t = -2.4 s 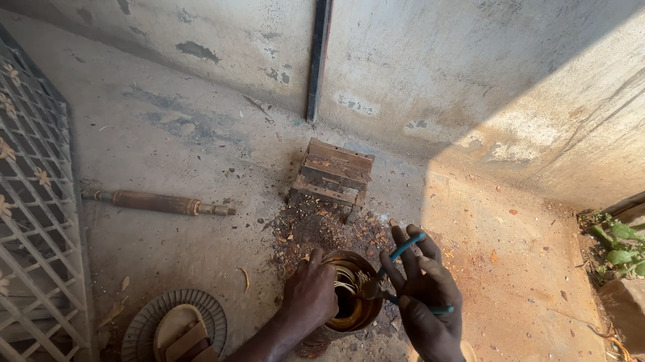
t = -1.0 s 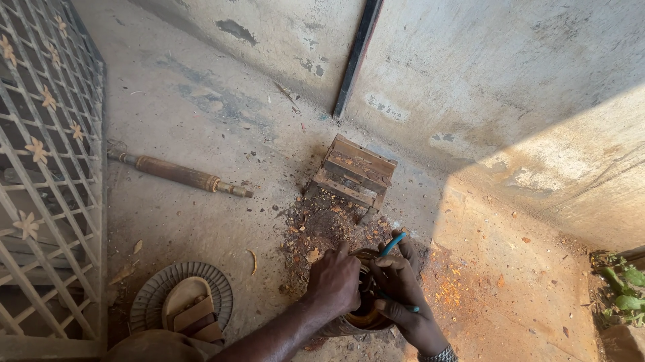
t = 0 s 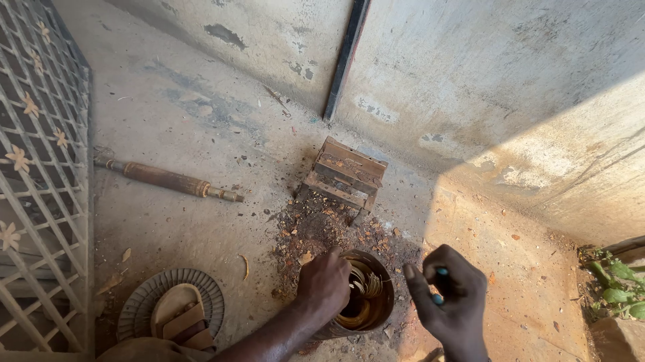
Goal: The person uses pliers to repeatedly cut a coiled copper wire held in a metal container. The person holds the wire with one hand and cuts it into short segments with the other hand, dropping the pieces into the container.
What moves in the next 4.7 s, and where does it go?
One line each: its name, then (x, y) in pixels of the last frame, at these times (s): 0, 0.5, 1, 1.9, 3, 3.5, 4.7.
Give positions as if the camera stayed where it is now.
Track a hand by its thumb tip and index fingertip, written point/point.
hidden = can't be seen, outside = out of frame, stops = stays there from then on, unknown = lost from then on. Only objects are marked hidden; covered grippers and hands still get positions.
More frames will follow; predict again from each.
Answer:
teal-handled cutting pliers: (435, 289) (418, 307) (419, 306) (430, 287) (388, 282) (379, 277) (380, 281)
left hand: (339, 273)/(335, 273) (334, 273)/(348, 263) (340, 277)/(335, 269) (339, 291)/(341, 278) (336, 289)/(341, 280) (337, 289)/(338, 284) (335, 280)/(337, 272)
right hand: (408, 262)/(424, 270) (363, 275)/(373, 263) (365, 275)/(369, 264) (447, 260)/(437, 263) (394, 295)/(416, 242) (386, 312)/(387, 248) (401, 254)/(401, 256)

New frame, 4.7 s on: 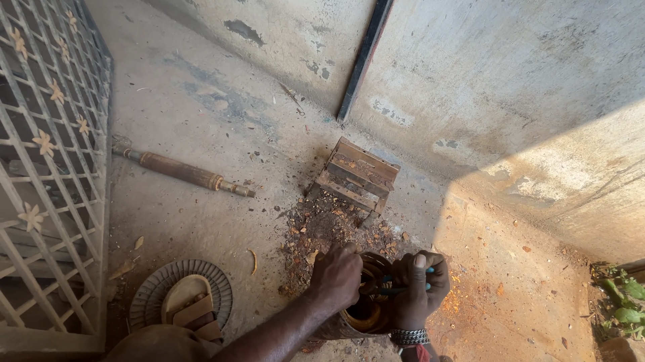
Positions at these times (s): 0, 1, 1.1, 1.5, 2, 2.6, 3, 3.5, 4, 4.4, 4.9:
teal-handled cutting pliers: (395, 283) (430, 321) (430, 319) (431, 322) (436, 325) (409, 293) (458, 299) (420, 276) (395, 270) (386, 271) (386, 274)
left hand: (346, 279)/(348, 271) (348, 275)/(359, 268) (347, 276)/(351, 275) (349, 277)/(346, 271) (349, 277)/(350, 269) (343, 267)/(342, 266) (345, 287)/(343, 277) (342, 276)/(345, 267) stops
right hand: (418, 257)/(417, 259) (376, 282)/(377, 260) (376, 279)/(374, 260) (372, 271)/(377, 260) (371, 271)/(379, 259) (421, 262)/(414, 255) (500, 268)/(497, 273) (428, 276)/(440, 259) (392, 287)/(415, 231) (382, 297)/(392, 239) (379, 302)/(388, 235)

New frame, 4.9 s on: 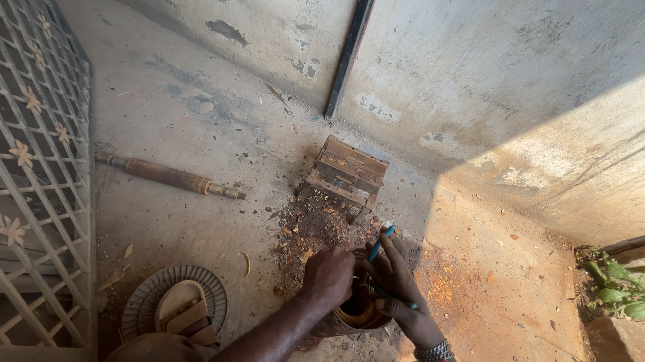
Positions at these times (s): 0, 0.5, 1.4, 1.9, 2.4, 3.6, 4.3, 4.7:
teal-handled cutting pliers: (381, 273) (382, 270) (411, 285) (432, 305) (418, 309) (456, 301) (418, 285) (393, 280)
left hand: (342, 278)/(343, 269) (341, 276)/(341, 272) (340, 265)/(340, 270) (343, 269)/(356, 262) (342, 294)/(344, 303) (337, 308)/(352, 274) (331, 284)/(342, 277) (334, 283)/(335, 286)
right hand: (375, 301)/(381, 234) (373, 272)/(400, 235) (392, 271)/(411, 265) (377, 266)/(386, 268) (411, 260)/(409, 256) (481, 273)/(491, 283) (424, 294)/(457, 264) (399, 297)/(414, 263)

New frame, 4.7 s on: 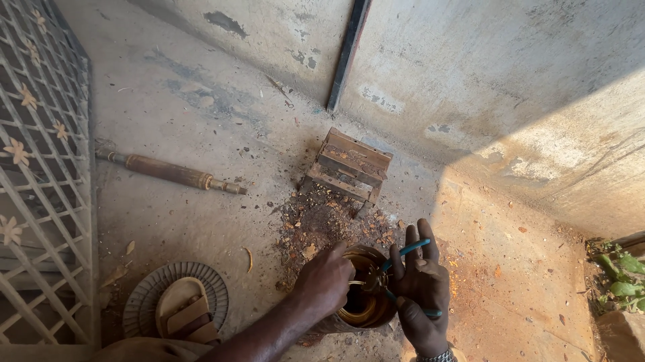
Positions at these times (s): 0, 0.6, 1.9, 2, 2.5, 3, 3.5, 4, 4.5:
teal-handled cutting pliers: (395, 280) (389, 275) (402, 286) (400, 287) (431, 321) (428, 319) (454, 298) (398, 291) (416, 280)
left hand: (336, 281)/(336, 284) (332, 282)/(333, 285) (335, 281)/(351, 279) (338, 280)/(355, 279) (335, 304)/(344, 291) (347, 289)/(350, 283) (342, 289)/(337, 286) (340, 290)/(341, 292) (342, 288)/(342, 293)
right hand: (401, 298)/(417, 262) (423, 263)/(414, 231) (392, 284)/(388, 261) (387, 281)/(389, 260) (418, 276)/(421, 272) (412, 274)/(415, 274) (500, 272)/(522, 277) (407, 274)/(409, 259) (425, 289)/(449, 262)

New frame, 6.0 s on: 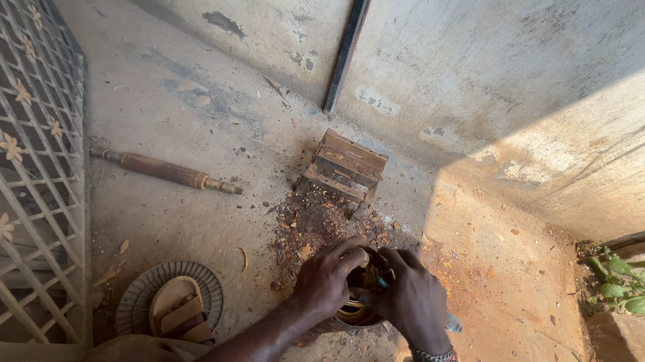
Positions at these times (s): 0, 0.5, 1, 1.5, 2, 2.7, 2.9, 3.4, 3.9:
teal-handled cutting pliers: (423, 307) (402, 275) (459, 288) (403, 278) (410, 276) (394, 274) stops
left hand: (352, 269)/(363, 256) (333, 270)/(348, 272) (333, 290)/(346, 289) (335, 306)/(334, 286) (337, 276)/(337, 276) (332, 283)/(332, 277) (332, 281)/(332, 279) (331, 282)/(331, 279) (332, 286)/(334, 279)
right hand: (356, 290)/(380, 249) (380, 279)/(383, 263) (474, 256)/(496, 265) (407, 259)/(421, 276) (407, 282)/(424, 256) (393, 288)/(404, 250) (386, 291)/(394, 258) (398, 295)/(424, 227) (407, 290)/(426, 229)

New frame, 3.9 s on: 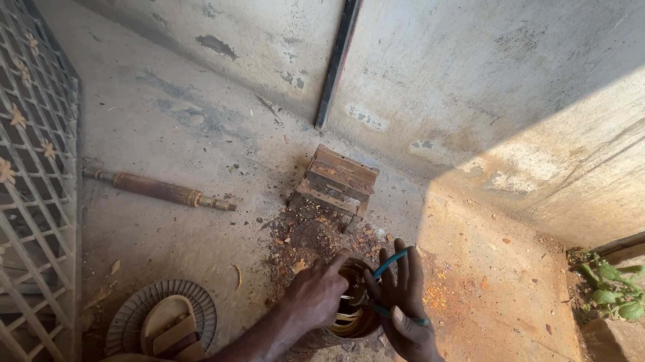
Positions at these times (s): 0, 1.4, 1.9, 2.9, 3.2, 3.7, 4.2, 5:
teal-handled cutting pliers: (381, 291) (426, 335) (399, 315) (383, 287) (376, 291) (419, 302) (396, 288) (393, 312)
left hand: (325, 301)/(326, 295) (328, 278)/(345, 276) (331, 319)/(334, 307) (327, 304)/(331, 299) (331, 302)/(330, 300) (327, 300)/(331, 298) (323, 286)/(343, 277) (324, 323)/(328, 309)
right hand: (394, 301)/(412, 242) (357, 294)/(371, 275) (379, 281)/(379, 281) (394, 302)/(405, 244) (386, 292)/(401, 249) (424, 289)/(418, 285) (352, 304)/(377, 260) (385, 275)/(385, 263)

